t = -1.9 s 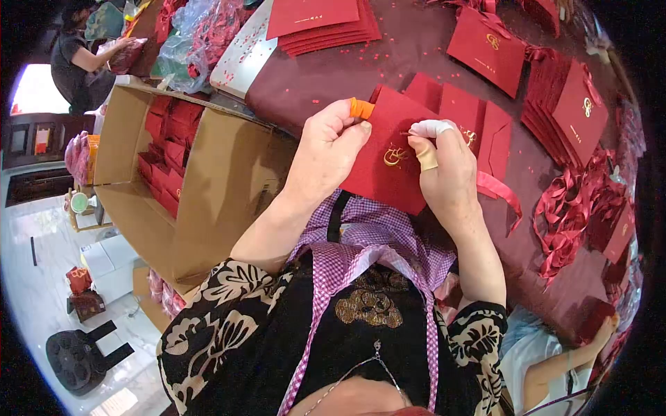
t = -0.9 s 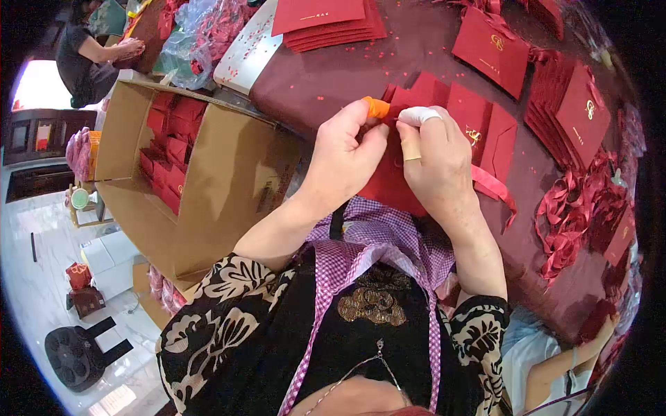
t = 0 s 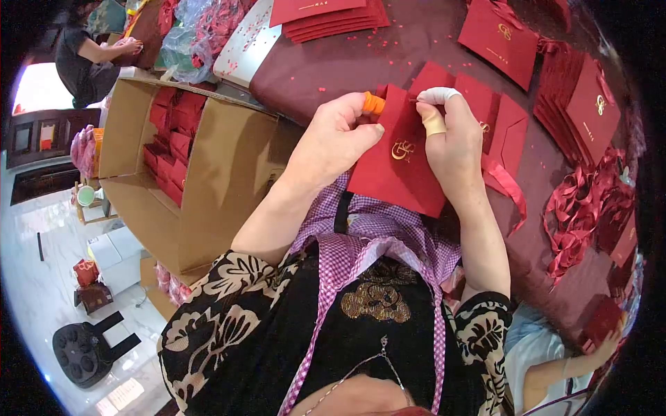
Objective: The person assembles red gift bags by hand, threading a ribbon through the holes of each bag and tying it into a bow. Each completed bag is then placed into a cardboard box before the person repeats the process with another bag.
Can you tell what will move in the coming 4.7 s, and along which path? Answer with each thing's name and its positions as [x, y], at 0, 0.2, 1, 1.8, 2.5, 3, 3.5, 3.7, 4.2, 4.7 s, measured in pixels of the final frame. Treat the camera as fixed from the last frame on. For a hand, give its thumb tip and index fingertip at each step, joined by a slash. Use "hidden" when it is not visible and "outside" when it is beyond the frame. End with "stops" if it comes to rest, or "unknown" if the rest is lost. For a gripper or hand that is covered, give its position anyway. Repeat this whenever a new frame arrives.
left hand: [382, 127]/[392, 111] [379, 128]/[389, 118] [381, 131]/[390, 115] [371, 117]/[362, 97] [382, 123]/[390, 108] [379, 121]/[389, 109] [383, 123]/[391, 108] [382, 127]/[390, 112] [380, 125]/[387, 113] [381, 120]/[389, 107]
right hand: [423, 105]/[430, 101] [422, 105]/[428, 102] [421, 103]/[427, 100] [423, 99]/[425, 94] [423, 100]/[427, 96] [423, 101]/[426, 96] [423, 100]/[426, 96] [423, 100]/[426, 96] [422, 100]/[425, 96] [400, 121]/[408, 115]

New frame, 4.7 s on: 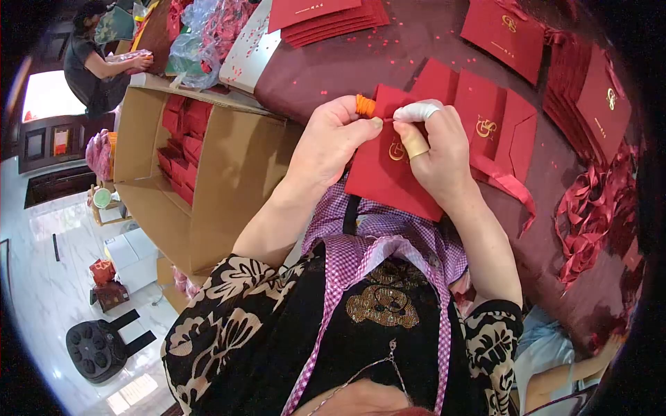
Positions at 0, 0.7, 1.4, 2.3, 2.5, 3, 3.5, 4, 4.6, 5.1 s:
red gift bag with gold logo: [393, 158] [388, 175] [399, 168] [392, 187] [391, 181] [394, 196] [389, 208] [379, 199] [392, 176] [375, 144]
red satin ribbon: [499, 177] [496, 178] [507, 195] hidden hidden hidden [453, 212] [383, 121] [420, 146] [403, 127]
left hand: [379, 123]/[387, 109] [380, 134]/[384, 120] [379, 132]/[384, 117] [372, 133]/[387, 120] [370, 130]/[387, 119] [388, 142]/[379, 140] [393, 148]/[388, 141] [359, 106]/[370, 108] [364, 148]/[358, 129] [334, 115]/[336, 115]
right hand: [399, 123]/[406, 118] [397, 132]/[403, 129] [410, 124]/[413, 119] [406, 131]/[408, 115] [408, 131]/[417, 119] [410, 147]/[424, 138] [400, 147]/[401, 117] [404, 163]/[420, 138] [416, 127]/[426, 121] [460, 195]/[433, 183]

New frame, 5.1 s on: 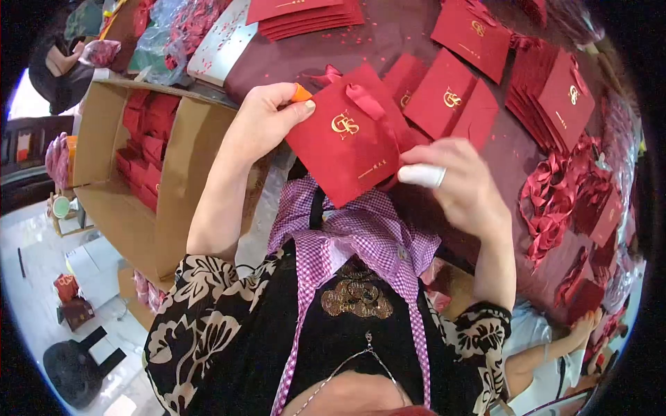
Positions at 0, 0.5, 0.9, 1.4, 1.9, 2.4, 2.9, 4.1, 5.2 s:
red gift bag with gold logo: [349, 135] [340, 125] [354, 99] [376, 95] [380, 96] [373, 100] [377, 92] [375, 94] [379, 74]
red satin ribbon: [380, 116] [380, 121] [399, 70] [420, 57] [420, 64] [377, 61] [397, 66] [374, 63] [385, 53]
left hand: [310, 106]/[311, 107] [299, 98]/[304, 99] [305, 82]/[308, 84] [326, 83]/[327, 87] [334, 86]/[335, 87] [330, 105]/[339, 91] [337, 110]/[348, 93] [335, 110]/[347, 90] [339, 110]/[341, 104]
right hand: [434, 179]/[410, 168] [411, 183]/[405, 168] [472, 127]/[472, 111] [571, 101]/[544, 68] [515, 78]/[512, 61] [401, 106]/[398, 90] [374, 113]/[381, 103] [368, 117]/[377, 111] [372, 109]/[380, 105]

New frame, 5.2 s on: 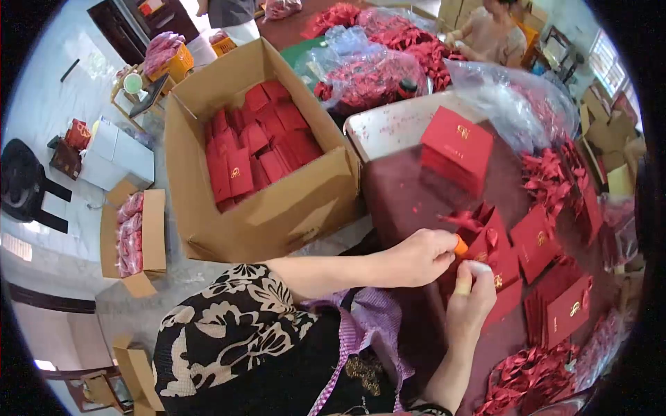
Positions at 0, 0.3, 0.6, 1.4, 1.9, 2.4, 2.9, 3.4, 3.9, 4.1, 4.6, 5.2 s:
red gift bag with gold logo: [483, 253] [491, 257] [492, 265] [423, 331] [405, 339] [410, 336] [414, 331] [418, 327] [420, 333] [420, 333] [422, 330] [441, 275]
red satin ribbon: [491, 241] [498, 247] [497, 254] [444, 292] [429, 279] [430, 272] [439, 292] [444, 291] [452, 295] [451, 295] [462, 280] [430, 246]
left hand: [449, 257]/[452, 254] [454, 267]/[460, 258] [453, 280]/[455, 273] [426, 302]/[431, 297] [430, 262]/[430, 266] [424, 228]/[430, 231] [430, 283]/[435, 281] [431, 278]/[437, 280] [433, 282]/[447, 284] [426, 292]/[438, 292] [433, 299]/[453, 289] [443, 233]/[450, 224]
right hand: [463, 267]/[467, 268] [466, 272]/[471, 273] [465, 283]/[470, 283] [434, 305]/[454, 298] [419, 324]/[439, 319] [428, 321]/[447, 318] [438, 310]/[455, 311] [444, 307]/[459, 309] [451, 311]/[463, 314] [453, 308]/[463, 313] [466, 301]/[467, 305] [510, 344]/[520, 339]

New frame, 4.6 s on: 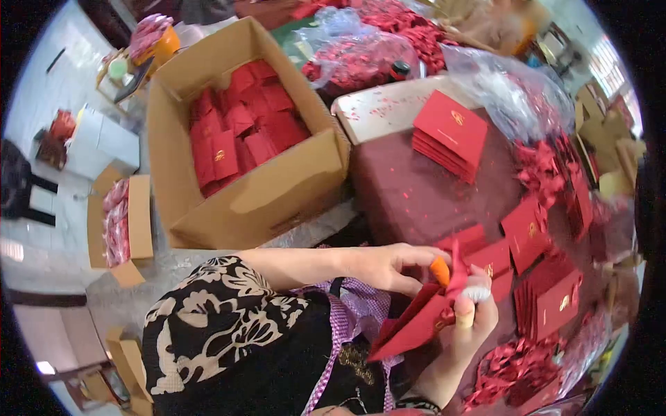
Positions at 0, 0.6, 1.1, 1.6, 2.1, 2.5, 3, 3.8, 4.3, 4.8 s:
red gift bag with gold logo: [414, 322] [433, 263] [445, 264] [446, 264] [459, 268] [453, 277] [441, 288] [459, 298] [454, 294] [451, 294]
red satin ribbon: [456, 272] [422, 235] [434, 238] [435, 243] [444, 240] [438, 256] [422, 268] [447, 275] [440, 274] [437, 274]
left hand: [425, 291]/[446, 281] [436, 221]/[443, 212] [438, 232]/[448, 214] [441, 230]/[453, 219] [449, 226]/[459, 211] [451, 212]/[451, 190] [440, 186]/[442, 197] [309, 15]/[308, 11] [293, 18]/[276, 9] [296, 22]/[279, 12]
right hand: [460, 295]/[461, 297] [501, 336]/[511, 331] [490, 362]/[495, 361] [503, 326]/[516, 317] [471, 310]/[489, 283] [466, 316]/[480, 289] [460, 320]/[471, 290] [475, 329]/[489, 300] [470, 324]/[481, 297] [467, 323]/[480, 295]

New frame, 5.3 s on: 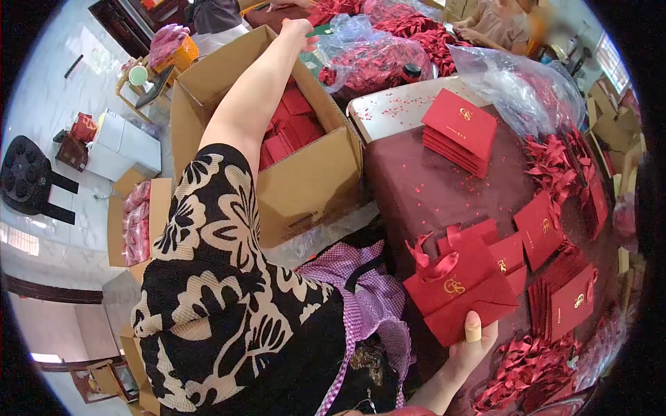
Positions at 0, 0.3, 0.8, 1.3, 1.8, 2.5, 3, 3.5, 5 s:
red gift bag with gold logo: [458, 287] [457, 289] [459, 295] [467, 312] [522, 331] [556, 226] [547, 230] [596, 234] [547, 234]
red satin ribbon: [444, 266] [443, 267] [445, 272] [454, 283] [515, 302] [574, 212] [558, 221] [595, 200] [557, 221]
left hand: [311, 31]/[298, 23] [335, 17]/[334, 12] [532, 196]/[548, 182] [579, 235]/[587, 210] [534, 210]/[536, 193] [494, 257]/[511, 237] [527, 211]/[530, 197] [558, 197]/[554, 195] [535, 223]/[545, 215]
right hand: [475, 317]/[488, 290] [473, 318]/[486, 291] [474, 326]/[488, 300] [477, 337]/[493, 317] [529, 354]/[540, 336] [555, 238]/[564, 221] [535, 245]/[539, 233] [598, 250]/[606, 239] [533, 258]/[544, 240]

